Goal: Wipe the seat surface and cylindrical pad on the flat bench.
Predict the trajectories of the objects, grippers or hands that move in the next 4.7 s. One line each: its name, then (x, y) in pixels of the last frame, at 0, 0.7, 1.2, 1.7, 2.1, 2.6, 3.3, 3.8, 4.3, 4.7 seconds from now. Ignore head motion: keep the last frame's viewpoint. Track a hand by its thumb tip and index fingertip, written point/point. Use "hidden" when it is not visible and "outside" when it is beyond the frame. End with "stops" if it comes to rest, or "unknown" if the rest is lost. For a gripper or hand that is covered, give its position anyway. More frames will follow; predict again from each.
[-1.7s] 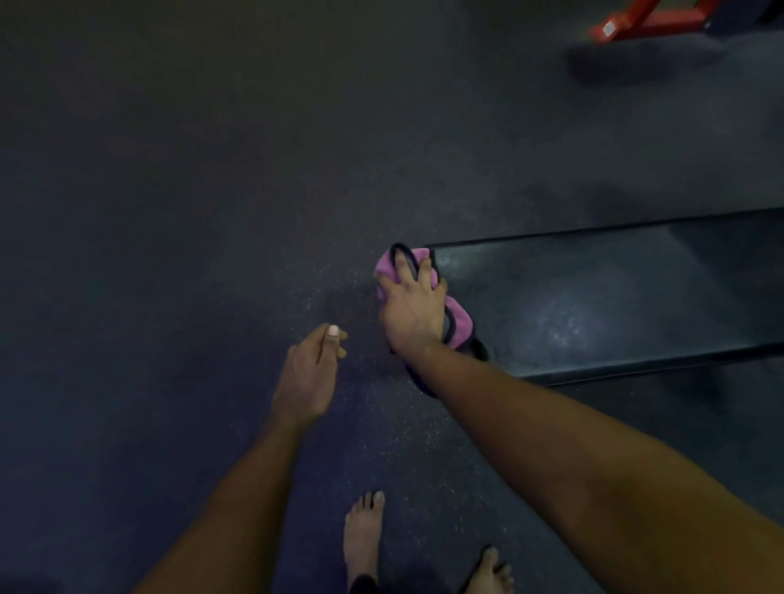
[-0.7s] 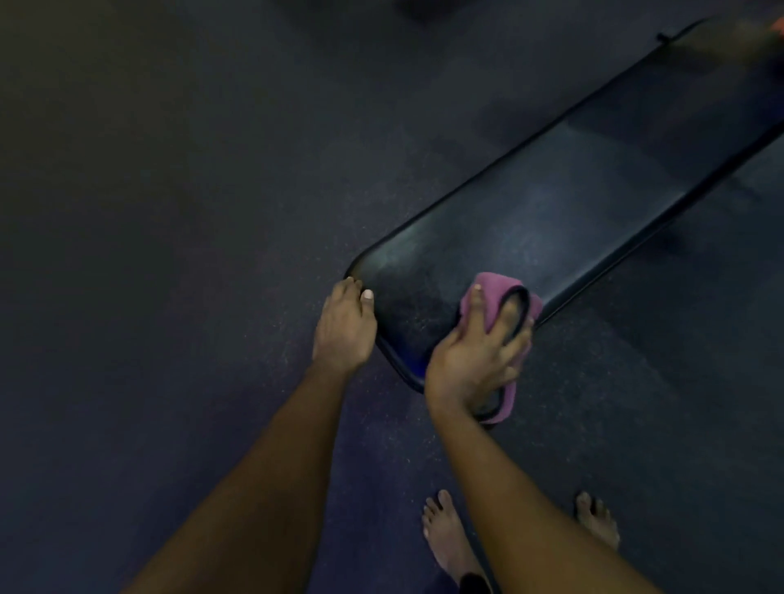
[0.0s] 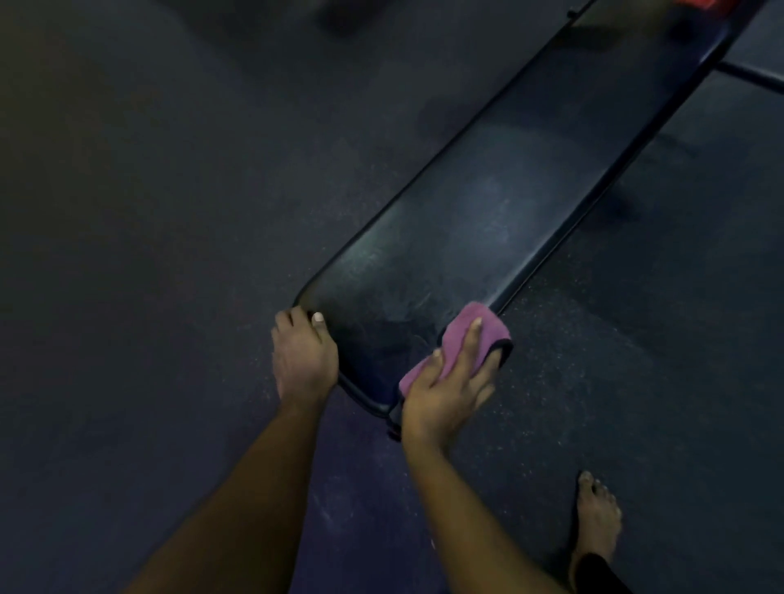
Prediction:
pink cleaning cloth with dark trim: (461, 352) (438, 309) (518, 297) (556, 244) (578, 218) (628, 155) (473, 244) (509, 167) (399, 207) outside
left hand: (316, 316)/(304, 316) (296, 309)/(301, 312) (368, 256)/(358, 249) (434, 184)/(419, 177) (450, 154)/(434, 158) (446, 149)/(434, 165) (408, 159)/(416, 177) (356, 204)/(371, 214) (288, 143)/(312, 153) outside
right hand: (440, 349)/(479, 318) (417, 313)/(389, 269) (505, 287)/(537, 251) (541, 234)/(577, 196) (554, 221)/(585, 176) (603, 163)/(631, 114) (449, 256)/(424, 214) (479, 166)/(468, 129) (393, 188)/(392, 133) outside

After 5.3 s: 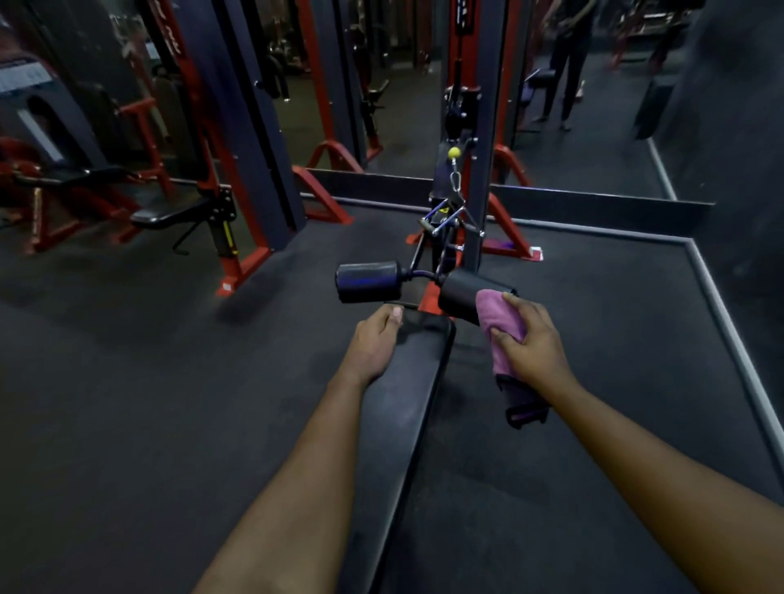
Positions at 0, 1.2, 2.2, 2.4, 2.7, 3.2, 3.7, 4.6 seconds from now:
pink cleaning cloth with dark trim: (507, 353) (491, 270) (497, 277) (469, 275) (499, 277) (497, 276) (499, 277) (478, 276)
left hand: (396, 311)/(403, 325) (450, 277)/(444, 275) (448, 289)/(442, 283) (448, 291)/(442, 285) (448, 294)/(443, 288) (447, 298)/(442, 292) (453, 275)/(442, 278) (453, 282)/(442, 285)
right hand: (495, 334)/(504, 299) (481, 272)/(472, 255) (480, 278)/(470, 263) (455, 267)/(448, 257) (484, 277)/(474, 263) (482, 277)/(473, 260) (484, 277)/(475, 260) (465, 264)/(459, 255)

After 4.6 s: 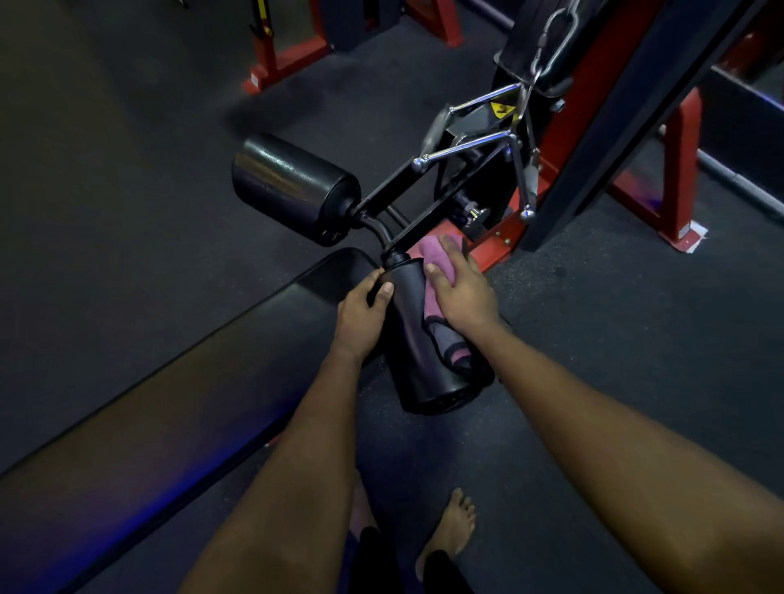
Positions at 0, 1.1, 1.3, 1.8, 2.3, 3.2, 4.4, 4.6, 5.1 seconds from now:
pink cleaning cloth with dark trim: (446, 300) (466, 327) (465, 353) (456, 345) (463, 349) (442, 289) (480, 351) (480, 367) (452, 294)
left hand: (388, 286)/(379, 273) (384, 287)/(378, 270) (394, 281)/(390, 259) (389, 285)/(384, 274) (386, 285)/(384, 271) (392, 285)/(385, 266) (384, 289)/(382, 261) (408, 272)/(404, 258) (390, 279)/(395, 269)
right hand: (430, 266)/(442, 235) (454, 288)/(462, 262) (435, 332)/(447, 285) (420, 324)/(430, 278) (433, 326)/(450, 282) (417, 261)/(422, 227) (467, 316)/(482, 287) (465, 339)/(481, 300) (436, 258)/(444, 226)

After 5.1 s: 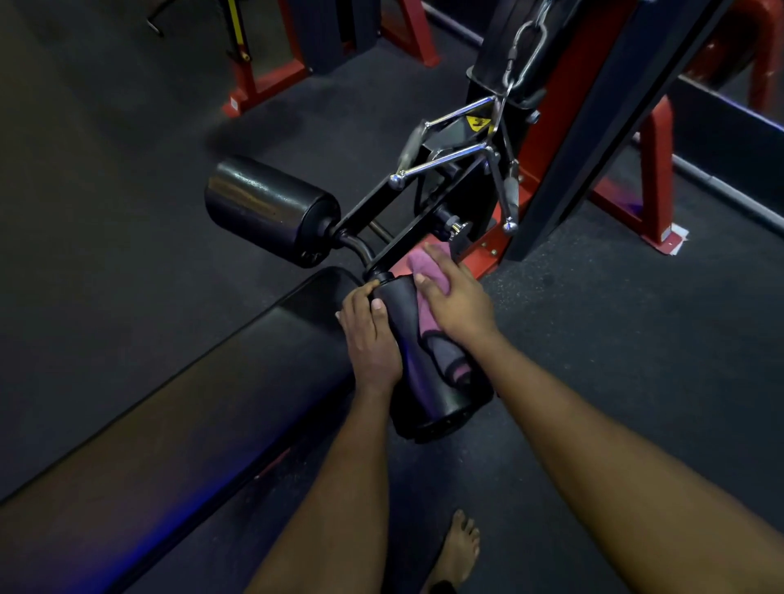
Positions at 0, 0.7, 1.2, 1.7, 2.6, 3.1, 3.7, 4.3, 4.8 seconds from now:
pink cleaning cloth with dark trim: (437, 312) (457, 370) (451, 376) (429, 309) (442, 333) (443, 392) (437, 346) (452, 334) (455, 391)
black cylindrical roller pad: (426, 358) (414, 358) (415, 357) (422, 357) (410, 359) (409, 361) (409, 361) (414, 359) (417, 361)
left hand: (372, 301)/(377, 289) (358, 309)/(369, 295) (379, 290)/(383, 275) (359, 302)/(371, 287) (345, 318)/(356, 312) (356, 313)/(361, 296) (351, 314)/(360, 303) (351, 315)/(359, 305) (374, 304)/(363, 289)
right hand: (418, 276)/(425, 242) (441, 339)/(450, 298) (433, 352)/(445, 304) (409, 270)/(418, 240) (423, 286)/(433, 262) (403, 367)/(411, 316) (408, 313)/(417, 271) (433, 290)/(436, 271) (422, 371)/(430, 319)

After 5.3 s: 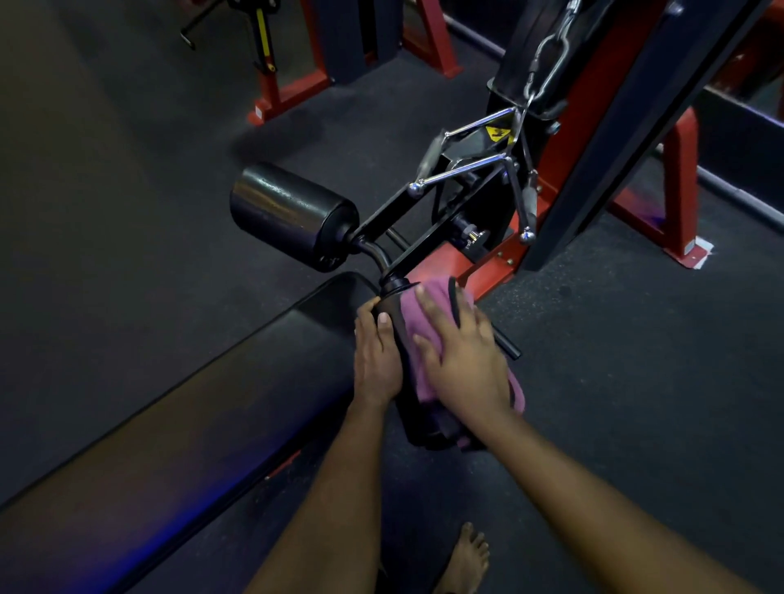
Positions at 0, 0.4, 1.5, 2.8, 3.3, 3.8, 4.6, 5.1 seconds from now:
pink cleaning cloth with dark trim: (451, 355) (449, 325) (474, 393) (469, 337) (458, 397) (441, 330) (466, 358) (471, 373)
left hand: (383, 314)/(381, 301) (380, 316)/(380, 306) (399, 301)/(395, 285) (366, 319)/(376, 321) (390, 311)/(376, 310) (376, 315)/(378, 321) (372, 315)/(365, 298) (403, 307)/(383, 312)
right hand: (418, 332)/(425, 284) (433, 296)/(443, 258) (457, 369)/(466, 321) (451, 292)/(449, 278) (439, 371)/(452, 321) (420, 300)/(426, 262) (454, 321)/(467, 291) (458, 341)/(472, 304)

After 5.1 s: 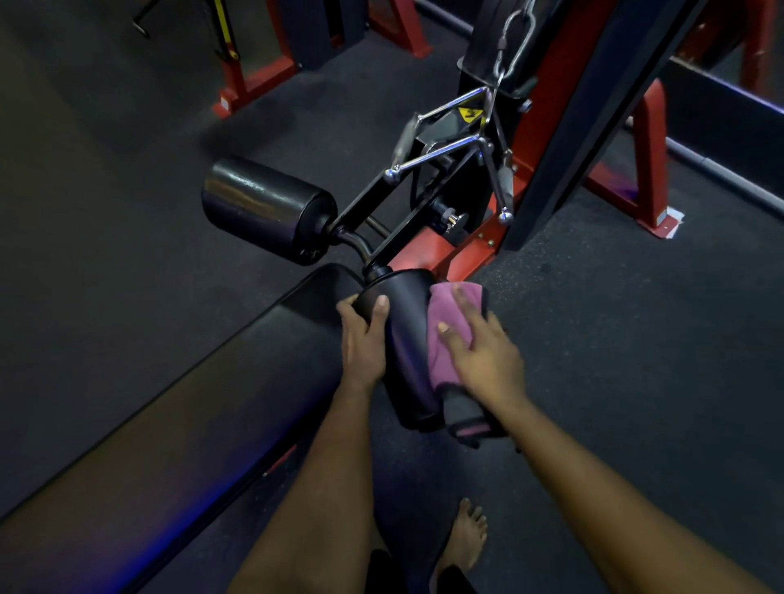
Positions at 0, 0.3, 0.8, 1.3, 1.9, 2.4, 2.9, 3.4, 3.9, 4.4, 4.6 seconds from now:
pink cleaning cloth with dark trim: (458, 355) (444, 309) (482, 373) (386, 375) hidden hidden outside outside outside outside outside
left hand: (387, 295)/(368, 302) (374, 305)/(368, 310) (372, 305)/(359, 305) (182, 295)/(207, 283) unknown
right hand: (443, 324)/(455, 287) (426, 269)/(428, 246) (469, 333)/(468, 314) (338, 325)/(348, 234) unknown

